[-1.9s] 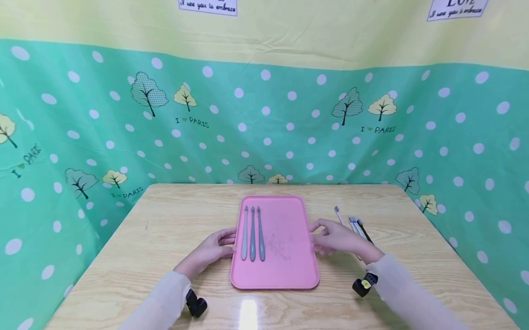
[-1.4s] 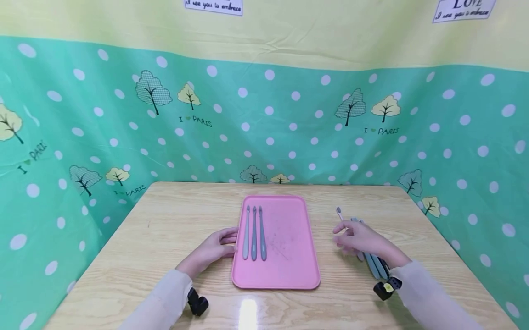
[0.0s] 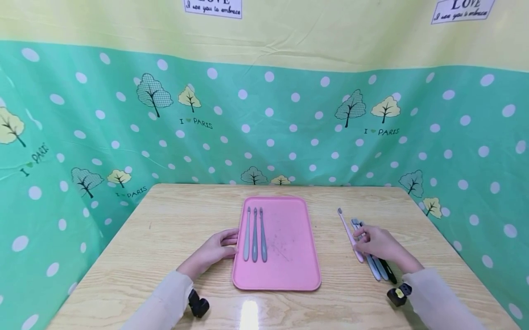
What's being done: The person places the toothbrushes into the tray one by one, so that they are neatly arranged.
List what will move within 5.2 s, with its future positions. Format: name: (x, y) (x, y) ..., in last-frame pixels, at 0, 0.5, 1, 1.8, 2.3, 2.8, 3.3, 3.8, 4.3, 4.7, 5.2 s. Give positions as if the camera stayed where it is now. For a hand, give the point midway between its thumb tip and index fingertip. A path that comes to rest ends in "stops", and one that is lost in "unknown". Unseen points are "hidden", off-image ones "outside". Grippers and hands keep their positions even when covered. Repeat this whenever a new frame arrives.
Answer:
pink toothbrush: (351, 236) (348, 235) (347, 235) (336, 230) (318, 231) (298, 230) (286, 234) (277, 235) (274, 235) stops
right hand: (353, 244) (349, 246) (350, 248) (338, 243) (318, 243) (299, 245) (285, 247) (276, 248) (271, 249) (270, 249) (269, 245)

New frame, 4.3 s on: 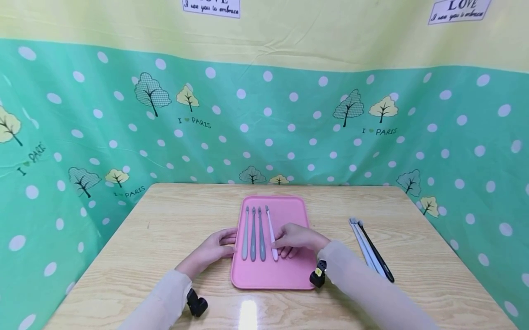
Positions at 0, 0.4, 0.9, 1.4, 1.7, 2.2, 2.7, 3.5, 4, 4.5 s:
right hand: (270, 249) (268, 248) (268, 244) (268, 244) (268, 244) (268, 243) (270, 243) (282, 239) (296, 242) (318, 244)

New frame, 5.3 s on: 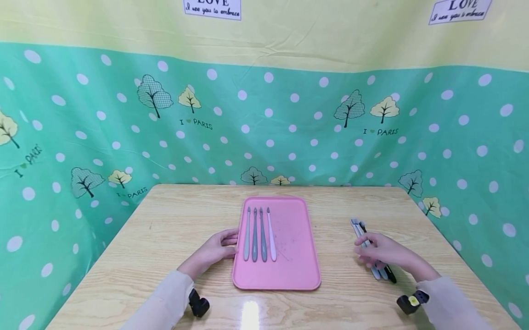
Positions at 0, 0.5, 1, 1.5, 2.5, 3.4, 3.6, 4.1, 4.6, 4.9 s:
light blue toothbrush: (364, 247) (364, 247) (365, 250) (365, 249) (361, 250) (355, 246) (351, 243) (333, 236) (308, 231) (296, 231)
right hand: (355, 249) (368, 253) (371, 257) (368, 258) (363, 262) (356, 258) (352, 255) (333, 249) (308, 243) (296, 243)

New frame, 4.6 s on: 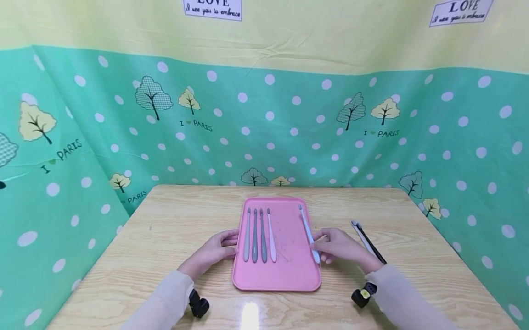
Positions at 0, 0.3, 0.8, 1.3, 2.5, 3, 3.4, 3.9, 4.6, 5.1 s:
light blue toothbrush: (309, 234) (297, 233) (285, 234) (280, 236) stops
right hand: (309, 245) (296, 245) (284, 245) (277, 249) (277, 247) (282, 244) (295, 243) (315, 245) (350, 249) (376, 255)

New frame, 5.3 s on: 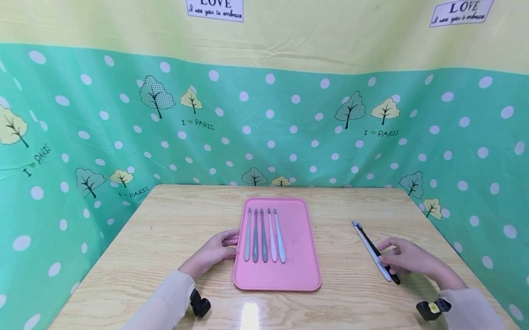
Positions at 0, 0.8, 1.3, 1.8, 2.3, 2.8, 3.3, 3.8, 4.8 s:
pale blue toothbrush: (372, 253) (372, 254) (369, 252) (365, 252) (364, 252) (357, 252) (340, 243) (316, 240) (290, 235)
right hand: (378, 256) (377, 261) (374, 262) (368, 263) (365, 264) (359, 263) (342, 255) (317, 251) (291, 245)

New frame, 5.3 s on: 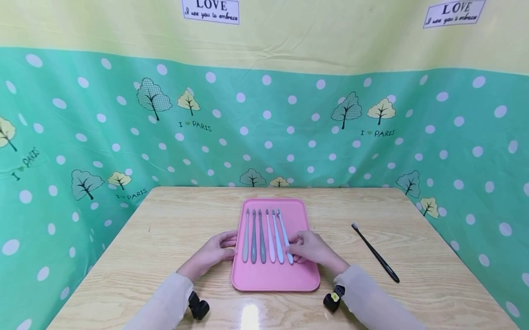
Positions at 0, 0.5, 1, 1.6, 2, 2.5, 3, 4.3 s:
right hand: (284, 247) (285, 246) (285, 245) (286, 244) (299, 240) (326, 241) (353, 242) (384, 261)

